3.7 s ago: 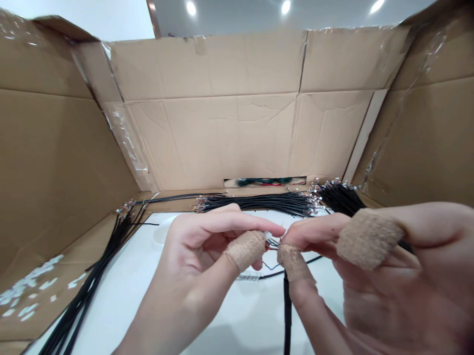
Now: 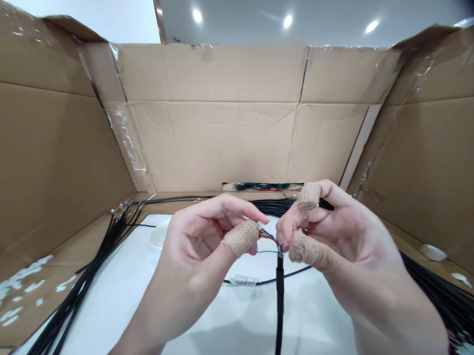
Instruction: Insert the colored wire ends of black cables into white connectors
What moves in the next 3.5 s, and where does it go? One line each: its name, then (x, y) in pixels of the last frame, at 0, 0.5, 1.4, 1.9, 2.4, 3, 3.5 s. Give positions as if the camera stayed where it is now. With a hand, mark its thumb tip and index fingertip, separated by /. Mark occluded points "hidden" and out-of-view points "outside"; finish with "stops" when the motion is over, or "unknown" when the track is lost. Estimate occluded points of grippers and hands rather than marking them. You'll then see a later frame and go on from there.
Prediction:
black cable with colored wire ends: (280, 296) (274, 300) (270, 296) (274, 300) (275, 300) (263, 284) (265, 291)
small white connector: (259, 232) hidden hidden (257, 241) (255, 240) (248, 207) (254, 219)
left hand: (265, 227)/(274, 228) (261, 230)/(294, 240) (254, 227)/(283, 239) (268, 232)/(276, 236) (266, 233)/(272, 239) (257, 202)/(264, 206) (258, 212)/(269, 215)
right hand: (280, 233)/(310, 220) (275, 259)/(293, 222) (271, 231)/(300, 230) unknown

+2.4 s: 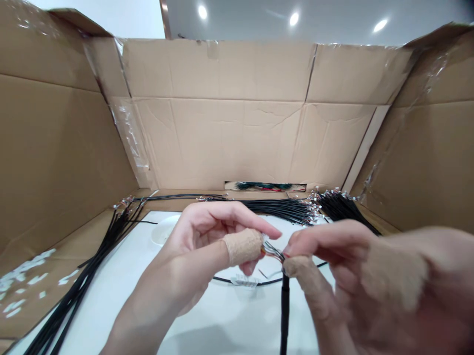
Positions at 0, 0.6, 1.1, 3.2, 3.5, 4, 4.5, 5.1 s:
black cable with colored wire ends: (285, 306) (271, 288) (273, 296) (265, 305) (272, 274) (267, 270) (286, 298) (294, 265)
small white connector: (264, 242) (256, 207) (261, 219) (256, 251) (269, 200) (251, 184) (299, 230) (314, 199)
left hand: (275, 234)/(282, 241) (265, 202)/(272, 207) (265, 212)/(278, 216) (270, 236)/(275, 226) (274, 200)/(276, 197) (270, 193)/(265, 194) (312, 230)/(293, 236) (337, 293)/(306, 226)
right hand: (283, 254)/(340, 276) (284, 211)/(328, 225) (286, 235)/(331, 271) (268, 286)/(297, 326) (282, 204)/(319, 218) (293, 186)/(302, 194) (299, 207)/(298, 201) (310, 178)/(318, 180)

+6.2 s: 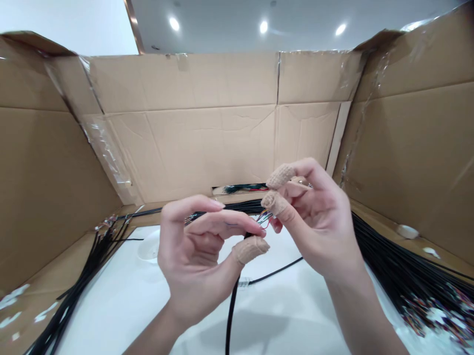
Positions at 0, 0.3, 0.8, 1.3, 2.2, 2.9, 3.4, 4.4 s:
black cable with colored wire ends: (233, 296) (235, 301) (232, 313) (225, 323) (252, 251) (236, 266) (221, 304) (218, 293)
small white connector: hidden hidden hidden hidden (273, 211) (262, 219) (257, 221) (246, 225)
small metal pick tool: hidden hidden hidden (277, 192) (285, 197) (287, 197) (285, 202) (258, 199)
left hand: (269, 237)/(222, 215) (268, 249)/(228, 216) (270, 243)/(237, 223) (264, 237)/(232, 218) (266, 258)/(250, 261) (258, 250)/(260, 262) (255, 244)/(216, 233) (256, 248)/(219, 230)
right hand: (256, 204)/(274, 190) (263, 215)/(266, 217) (255, 208)/(260, 209) (259, 205)/(262, 207) (268, 194)/(283, 204) (261, 204)/(285, 207) (252, 214)/(282, 211) (244, 210)/(274, 211)

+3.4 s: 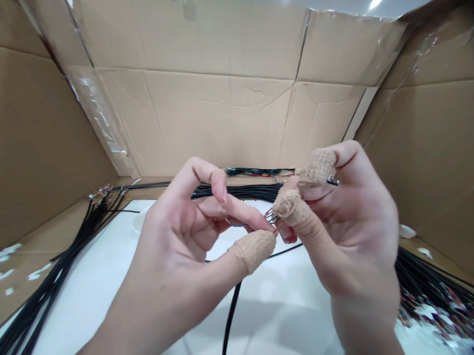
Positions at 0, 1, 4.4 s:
black cable with colored wire ends: (234, 301) (228, 285) (227, 285)
small white connector: (280, 203) (266, 206) (267, 211)
small metal pick tool: (327, 180) (286, 175) (290, 180)
left hand: (273, 229)/(227, 212) (273, 234)/(230, 209) (263, 225)/(238, 186)
right hand: (276, 194)/(321, 192) (264, 187)/(308, 192) (265, 203)/(299, 196)

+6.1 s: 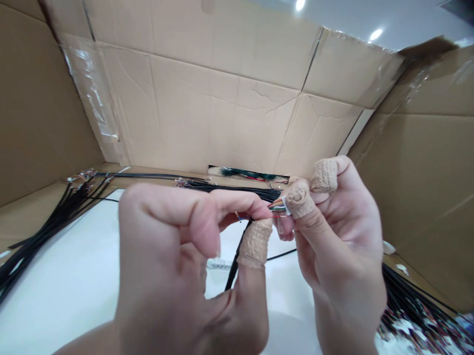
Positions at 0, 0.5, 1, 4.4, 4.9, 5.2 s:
black cable with colored wire ends: (233, 271) (229, 274) (227, 272) (219, 264) (220, 270) (217, 272)
small white connector: (286, 205) (286, 209) (289, 210) (271, 208) (277, 212) (274, 209)
left hand: (267, 219)/(243, 229) (251, 217)/(206, 232) (250, 220)/(215, 237) unknown
right hand: (286, 190)/(329, 209) (286, 198)/(345, 217) (287, 201)/(350, 220) (277, 203)/(326, 220) (257, 219)/(299, 260) (253, 221)/(301, 267)

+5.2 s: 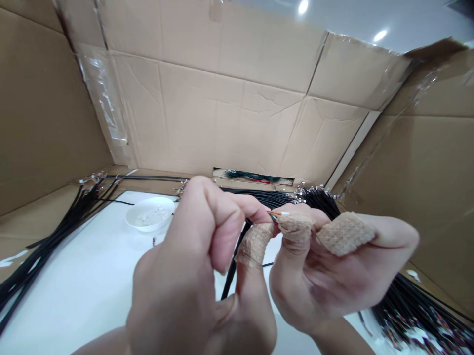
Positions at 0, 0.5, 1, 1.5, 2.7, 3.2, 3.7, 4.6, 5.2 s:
black cable with colored wire ends: (230, 276) (227, 288) (229, 266) (255, 279) (278, 237) (271, 284) (279, 295) (251, 265) (248, 257)
small white connector: (284, 214) (281, 211) (274, 210) (299, 199) (316, 206) (315, 202) (293, 189) (268, 175) (274, 177)
left hand: (251, 229)/(228, 264) (248, 228)/(231, 255) (248, 222)/(222, 260) (281, 218)/(245, 195) (278, 241)/(263, 251) (283, 208)/(267, 201) (287, 235)/(257, 183) (260, 198)/(265, 182) (267, 194)/(247, 173)
right hand: (264, 226)/(312, 273) (291, 204)/(321, 237) (267, 215)/(306, 245) (303, 187)/(337, 215) (319, 192)/(368, 223) (319, 188)/(361, 216) (293, 211)/(324, 194) (271, 193)/(294, 190) (283, 168)/(284, 172)

